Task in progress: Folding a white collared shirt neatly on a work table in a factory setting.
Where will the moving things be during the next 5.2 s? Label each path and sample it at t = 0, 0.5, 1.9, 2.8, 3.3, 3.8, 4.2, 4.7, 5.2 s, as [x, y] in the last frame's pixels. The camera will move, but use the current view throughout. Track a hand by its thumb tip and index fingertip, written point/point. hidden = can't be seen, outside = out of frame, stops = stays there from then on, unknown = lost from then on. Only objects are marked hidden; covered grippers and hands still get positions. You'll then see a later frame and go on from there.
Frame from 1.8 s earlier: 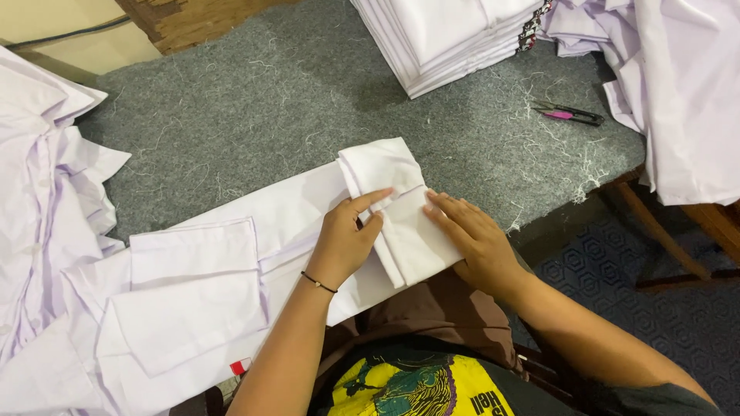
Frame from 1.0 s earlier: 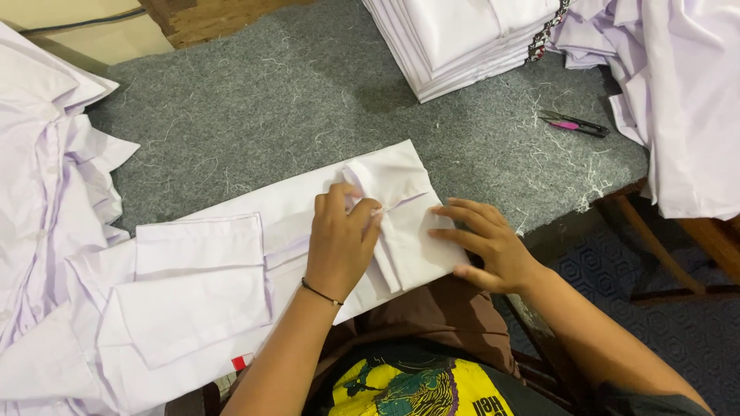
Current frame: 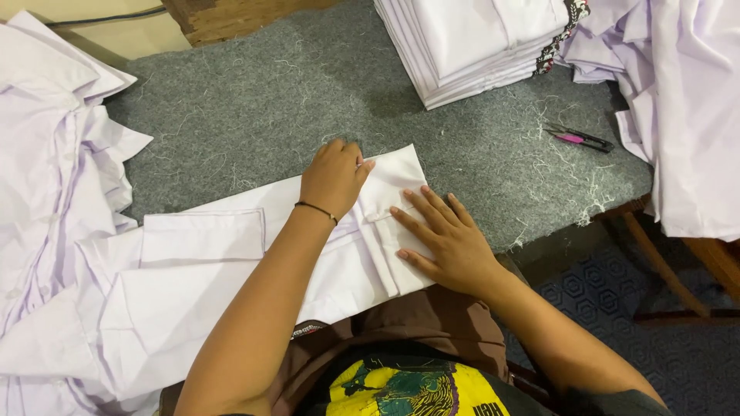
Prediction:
white collared shirt: [257, 257] [262, 257] [322, 236] [326, 229] [268, 238] [241, 250] [242, 257] [229, 263] [248, 260]
left hand: [372, 167]/[358, 169] [406, 202]/[408, 180] [447, 296]/[464, 263] [438, 207]/[446, 187] [304, 216]/[307, 185] [204, 267]/[218, 241] [187, 283]/[197, 260] [173, 288]/[144, 259] [191, 292]/[176, 258]
right hand: [399, 254]/[393, 211] [400, 255]/[389, 227] [481, 173]/[494, 169] [479, 187]/[482, 169] [327, 275]/[313, 223] [261, 332]/[246, 306] [306, 295]/[271, 270] [307, 292]/[277, 277] [351, 284]/[324, 271]

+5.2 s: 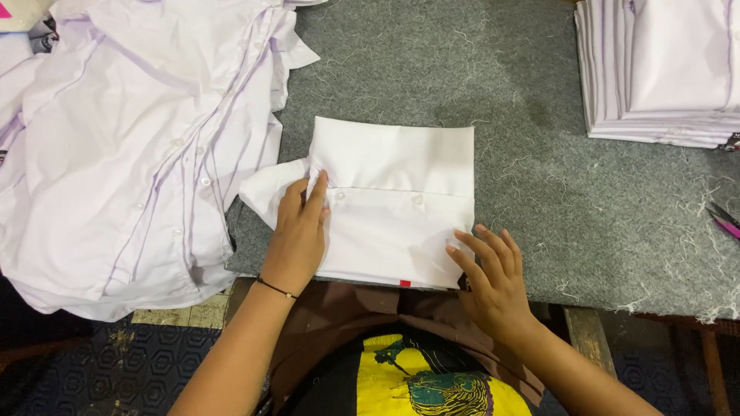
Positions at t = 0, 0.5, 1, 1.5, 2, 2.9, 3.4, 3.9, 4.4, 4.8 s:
left hand: [323, 208]/[323, 173] [366, 217]/[367, 173] [392, 225]/[383, 174] [464, 303]/[486, 266] [456, 291]/[489, 271] [427, 244]/[435, 201] [395, 217]/[353, 154] stops
right hand: [465, 268]/[449, 245] [454, 289]/[456, 266] [462, 293]/[444, 267] [495, 122]/[474, 115] [466, 133]/[456, 125] [475, 122]/[471, 114] [395, 203]/[378, 168] [402, 217]/[396, 168] [459, 167]/[467, 139] [469, 143]/[472, 111]

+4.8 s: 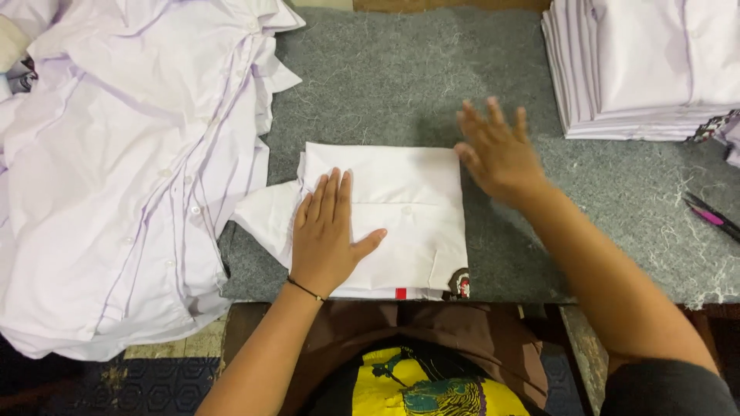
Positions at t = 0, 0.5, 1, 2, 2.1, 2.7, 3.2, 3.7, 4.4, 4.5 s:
left hand: [384, 232]/[346, 173] [385, 232]/[348, 174] [388, 230]/[350, 174] [389, 231]/[370, 178] [403, 241]/[397, 189] [443, 312]/[449, 261] [435, 341]/[449, 318] [434, 294]/[458, 256] [429, 323]/[461, 278] [427, 323]/[460, 279]
right hand: [454, 153]/[454, 122] [449, 150]/[439, 116] [429, 192]/[438, 147] [484, 318]/[463, 297] [498, 316]/[483, 307] [502, 290]/[490, 282] [484, 274]/[473, 247] [463, 276]/[463, 227] [466, 157]/[460, 122] [455, 180]/[436, 151]

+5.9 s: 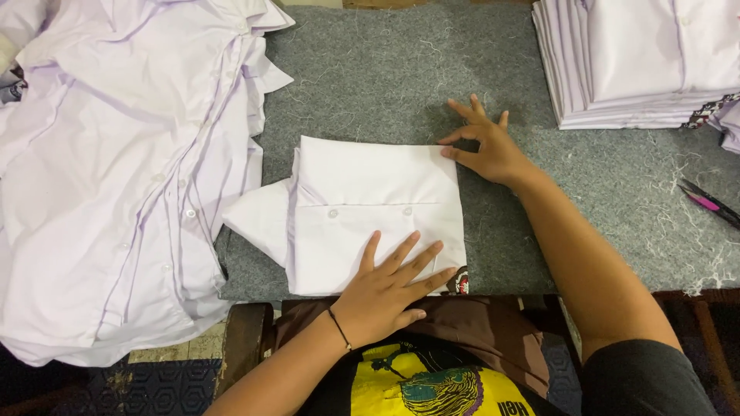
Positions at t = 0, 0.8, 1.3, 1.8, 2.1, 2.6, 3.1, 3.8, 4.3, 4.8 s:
left hand: [421, 313]/[453, 270] [421, 311]/[453, 269] [378, 269]/[387, 255] [296, 189]/[292, 190] [293, 189]/[294, 196] [297, 205]/[292, 202] [298, 219]/[291, 203] [298, 211]/[295, 209] [295, 211]/[294, 211] [300, 205]/[299, 190]
right hand: [443, 152]/[437, 147] [465, 121]/[459, 136] [378, 201]/[363, 193] [321, 147]/[319, 138] [326, 141]/[324, 148] [324, 137]/[322, 142] [322, 137]/[322, 145] [321, 144]/[319, 148] [335, 133]/[311, 128] [343, 123]/[320, 130]

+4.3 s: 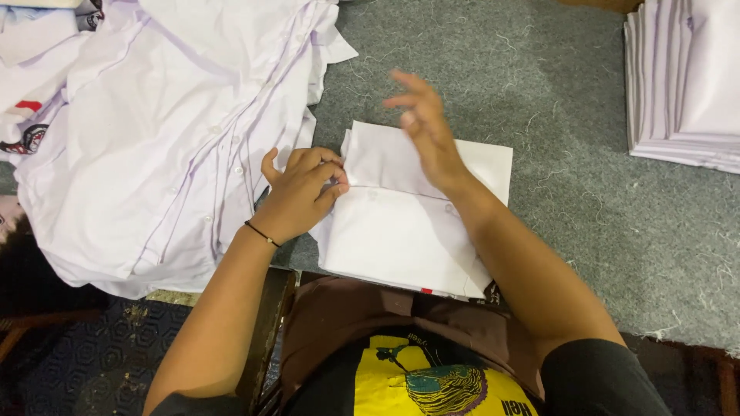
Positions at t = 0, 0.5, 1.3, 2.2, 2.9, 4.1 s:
left hand: [342, 188]/[340, 188] [350, 183]/[352, 168] [378, 198]/[353, 149] [415, 228]/[402, 172] [364, 244]/[363, 190] [311, 207]/[279, 158]
right hand: [407, 116]/[380, 107] [415, 108]/[387, 111] [441, 134]/[405, 116] [427, 204]/[435, 107] [476, 141]/[480, 108] [381, 274]/[354, 231]

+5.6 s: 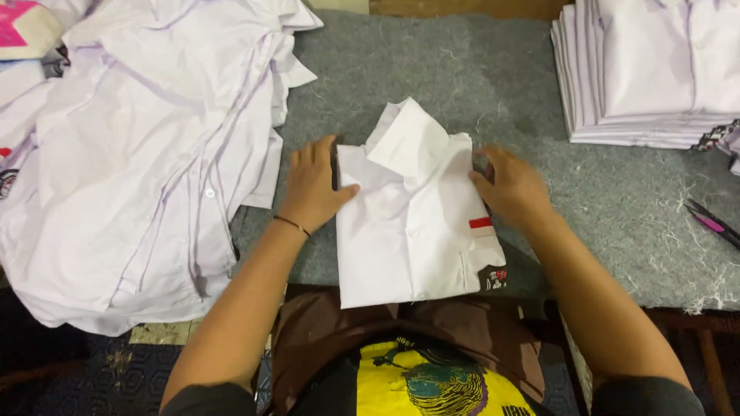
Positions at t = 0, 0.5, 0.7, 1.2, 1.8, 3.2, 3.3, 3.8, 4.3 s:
left hand: [354, 189]/[337, 141] [394, 98]/[394, 102] [396, 97]/[390, 109] [384, 117]/[398, 90] [438, 98]/[450, 90] [417, 106]/[428, 103] [413, 103]/[423, 99] [416, 100]/[418, 106] [411, 96]/[411, 104]
right hand: [473, 176]/[477, 160] [405, 106]/[401, 117] [413, 109]/[407, 121] [447, 150]/[446, 111] [458, 153]/[454, 113] [453, 133]/[443, 137] [452, 138]/[448, 146] [463, 135]/[450, 143] [459, 136]/[447, 146]

